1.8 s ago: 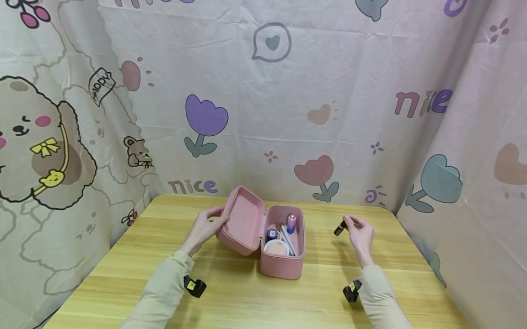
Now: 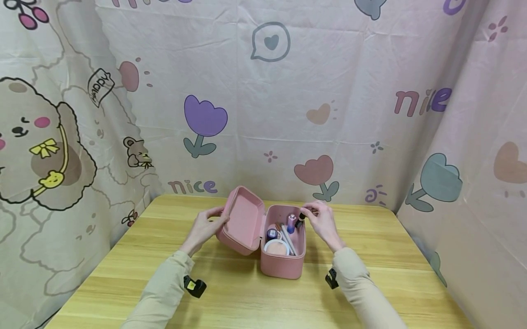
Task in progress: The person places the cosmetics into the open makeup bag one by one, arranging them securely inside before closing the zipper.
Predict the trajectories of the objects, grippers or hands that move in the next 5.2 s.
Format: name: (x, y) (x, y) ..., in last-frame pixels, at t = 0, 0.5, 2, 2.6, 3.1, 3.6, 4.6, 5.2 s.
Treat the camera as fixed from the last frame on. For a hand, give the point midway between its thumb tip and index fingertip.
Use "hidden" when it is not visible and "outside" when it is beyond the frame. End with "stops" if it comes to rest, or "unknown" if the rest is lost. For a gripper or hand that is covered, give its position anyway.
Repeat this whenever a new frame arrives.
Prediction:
small black cosmetic tube: (300, 220) (295, 228) (295, 232) (295, 232) (295, 232) (295, 232) (295, 232) hidden
left hand: (220, 215) (221, 214) (221, 213) (222, 212) (223, 214) (228, 216) (252, 217) (263, 222)
right hand: (297, 210) (289, 221) (302, 215) (306, 230) (301, 236) stops

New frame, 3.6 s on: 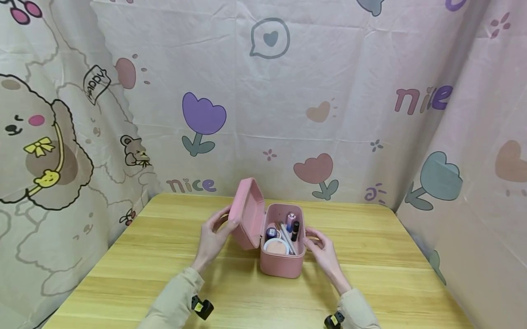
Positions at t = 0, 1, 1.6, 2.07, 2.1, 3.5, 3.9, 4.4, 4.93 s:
left hand: (228, 215) (251, 216) (263, 221) (252, 226) (252, 227) (259, 231) (254, 235) (255, 241) (253, 243)

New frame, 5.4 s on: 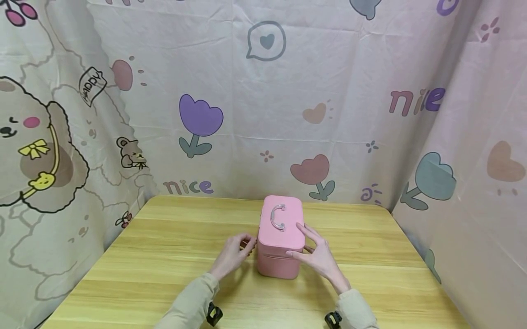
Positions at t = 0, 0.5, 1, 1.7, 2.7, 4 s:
left hand: (250, 245) (250, 248) (250, 259) (259, 266) (279, 272) (264, 237)

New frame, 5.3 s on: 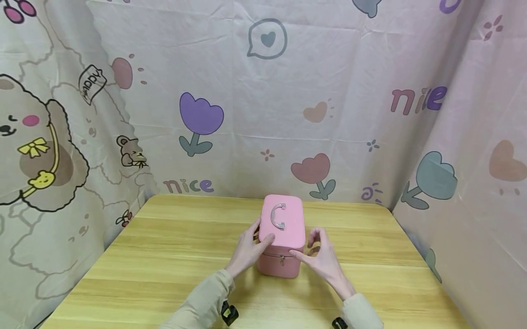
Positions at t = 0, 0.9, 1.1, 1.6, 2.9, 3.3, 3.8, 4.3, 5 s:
left hand: (262, 227) (262, 228) (262, 228) (262, 228) (260, 227) (257, 226) (249, 224) stops
right hand: (294, 248) (279, 272) (278, 271) (282, 271) (298, 263) (291, 266) (278, 268) (270, 267) (282, 265)

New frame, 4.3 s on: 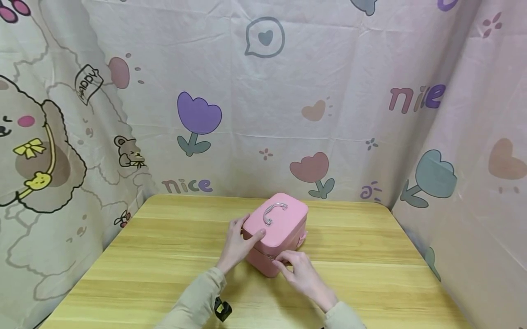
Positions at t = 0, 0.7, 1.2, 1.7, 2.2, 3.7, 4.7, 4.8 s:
right hand: (269, 267) (281, 265) (277, 267) (272, 266) (266, 261) (281, 261) stops

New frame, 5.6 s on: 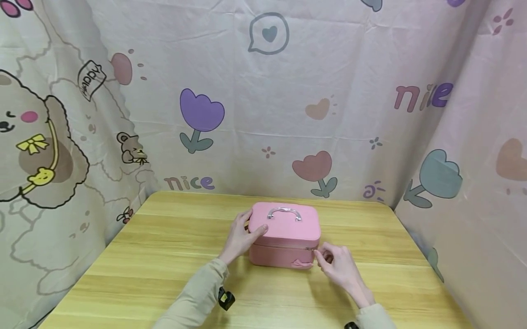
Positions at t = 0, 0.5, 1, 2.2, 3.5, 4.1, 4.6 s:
pink zippered makeup case: (284, 235) (283, 234) (277, 232) stops
right hand: (313, 260) (305, 259) (292, 263) (271, 264) (298, 259) (289, 259) (281, 261)

